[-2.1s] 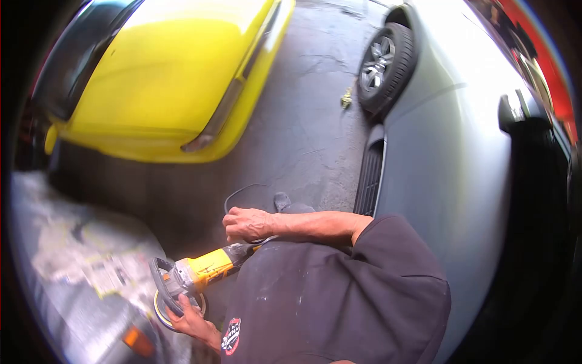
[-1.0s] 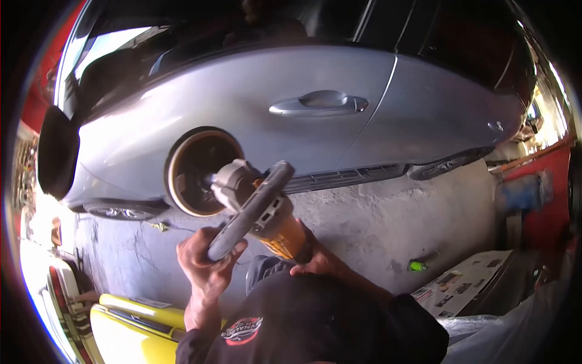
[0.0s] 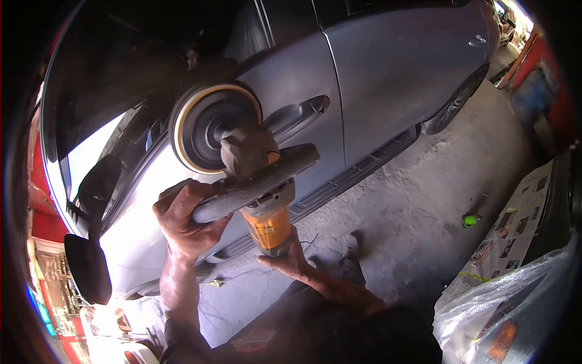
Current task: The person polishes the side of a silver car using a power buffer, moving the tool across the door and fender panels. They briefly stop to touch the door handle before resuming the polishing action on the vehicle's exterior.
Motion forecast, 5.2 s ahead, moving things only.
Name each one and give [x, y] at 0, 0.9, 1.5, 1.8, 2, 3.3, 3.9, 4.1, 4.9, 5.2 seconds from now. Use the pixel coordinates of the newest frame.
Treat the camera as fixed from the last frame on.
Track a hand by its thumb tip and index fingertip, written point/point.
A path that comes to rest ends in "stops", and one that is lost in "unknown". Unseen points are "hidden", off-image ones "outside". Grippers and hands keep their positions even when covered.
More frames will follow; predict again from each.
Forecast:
yellow and gray power buffer: [256, 177] [325, 138] [345, 111] [372, 89] [381, 85] [418, 117] [429, 103] [433, 67] [323, 29] [124, 108]
left hand: [231, 199]/[213, 193] [316, 115]/[319, 96] [337, 88]/[334, 69] [348, 67]/[335, 59] [360, 73]/[344, 77] [425, 111]/[410, 109] [444, 97]/[439, 84] [448, 46]/[432, 43] outside/[269, 14] unknown
right hand: [259, 259]/[279, 220] [277, 219]/[304, 189] [310, 211]/[334, 177] [371, 203]/[386, 164] [409, 199]/[419, 154] [443, 214]/[446, 177] [441, 199]/[445, 167] [463, 170]/[463, 136] [474, 113]/[445, 61] [459, 149]/[367, 38]

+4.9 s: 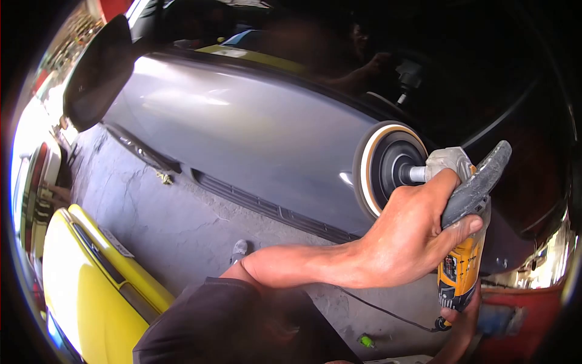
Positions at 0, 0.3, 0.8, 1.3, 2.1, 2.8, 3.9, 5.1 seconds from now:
yellow and gray power buffer: [452, 200] [392, 149] [172, 61] [376, 174] [464, 243] [368, 236] [383, 206] [436, 240]
left hand: [478, 224]/[460, 197] [310, 193]/[274, 122] [116, 66]/[122, 67] [320, 159]/[310, 139] [480, 260]/[476, 244] [337, 243]/[319, 225] [361, 215]/[349, 201] [447, 243]/[433, 224]
right hand: [444, 309]/[465, 268] [430, 329]/[459, 250] [269, 156]/[300, 91] [376, 289]/[416, 243] [412, 318]/[438, 301] [363, 324]/[402, 288] [414, 318]/[440, 270] [428, 334]/[453, 298]

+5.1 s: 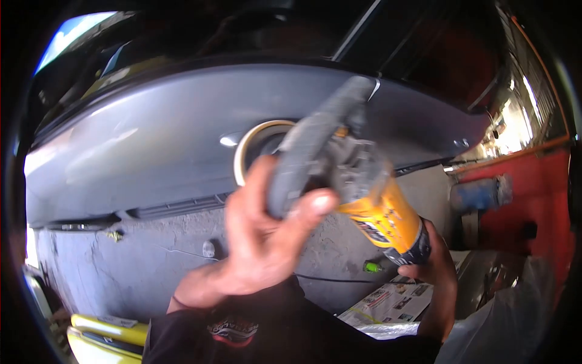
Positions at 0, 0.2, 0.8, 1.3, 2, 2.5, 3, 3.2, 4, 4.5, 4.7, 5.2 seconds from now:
yellow and gray power buffer: [346, 173] [383, 166] [363, 186] [209, 222] [288, 199] [267, 181] [264, 179] [275, 189] [194, 244] [173, 249] [170, 247] [168, 250]
left hand: [331, 197]/[309, 172] [397, 176]/[375, 167] [374, 208]/[355, 190] [146, 257]/[140, 236] [220, 237]/[214, 218] [182, 223]/[180, 203] [169, 207]/[170, 199] [199, 238]/[195, 214] [210, 271]/[199, 265] [177, 262]/[169, 266] [170, 261]/[163, 265] [169, 262]/[162, 267]
right hand: [399, 272]/[412, 218] [410, 267]/[422, 225] [381, 286]/[398, 251] [259, 313]/[293, 268] [330, 323]/[374, 279] [336, 318]/[374, 268] [335, 319]/[372, 270] [342, 328]/[376, 276] [265, 236]/[271, 208] [245, 155]/[228, 134] [248, 156]/[229, 136] [242, 150]/[229, 133]

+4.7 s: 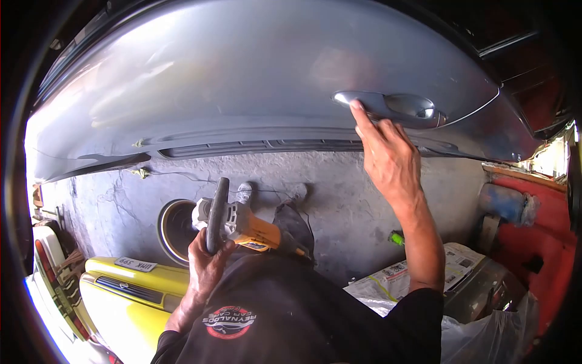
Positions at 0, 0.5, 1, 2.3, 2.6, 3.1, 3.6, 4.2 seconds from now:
yellow and gray power buffer: [232, 223] [228, 225] [228, 226] [231, 231] [231, 232] [231, 234] [246, 226] [284, 225]
left hand: [233, 242]/[220, 246] [229, 242]/[218, 246] [231, 242]/[221, 245] [234, 247]/[225, 250] [234, 248]/[226, 251] [234, 247]/[224, 252] [263, 282]/[243, 267] [275, 289]/[266, 273]
right hand: [367, 132]/[354, 103] [366, 126]/[356, 100] [362, 123]/[354, 100] [353, 120]/[350, 97] [342, 125]/[338, 106] [334, 127]/[339, 97] [287, 254]/[279, 227] [271, 277]/[289, 242]

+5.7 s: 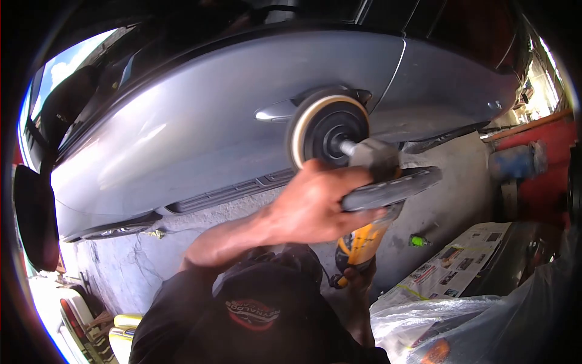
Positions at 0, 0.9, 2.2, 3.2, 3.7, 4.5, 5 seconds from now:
yellow and gray power buffer: [368, 182] [313, 184] [334, 149] [351, 180] [386, 179] [453, 133] [426, 159]
left hand: [374, 215]/[363, 197] [241, 266]/[214, 249] [277, 210]/[231, 206] [347, 235]/[319, 216] [401, 227]/[400, 206] [488, 169]/[495, 153] [456, 184]/[462, 170]
right hand: [342, 270]/[362, 242] [354, 298]/[386, 251] [350, 258]/[383, 212] [332, 274]/[359, 244] [350, 259]/[355, 230] [425, 216]/[412, 189] [409, 230]/[399, 208]

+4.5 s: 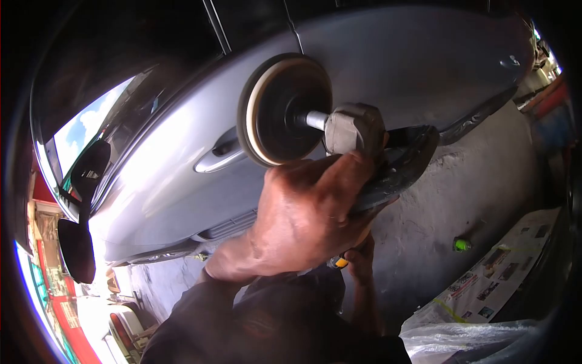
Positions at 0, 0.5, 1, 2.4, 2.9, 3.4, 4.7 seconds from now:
yellow and gray power buffer: [350, 146] [358, 180] [318, 206] [241, 240] [311, 212] [324, 204] [250, 233]
left hand: [373, 200]/[364, 173] [367, 217]/[368, 197] [296, 243]/[288, 232] [220, 274]/[209, 265] [280, 248]/[269, 240] [293, 243]/[283, 233] [214, 277]/[209, 264]
right hand: [347, 254]/[351, 217] [354, 263]/[361, 234] [323, 271]/[341, 245] [269, 287]/[287, 260] [316, 270]/[342, 247] [325, 262]/[353, 241] [261, 271]/[273, 257]

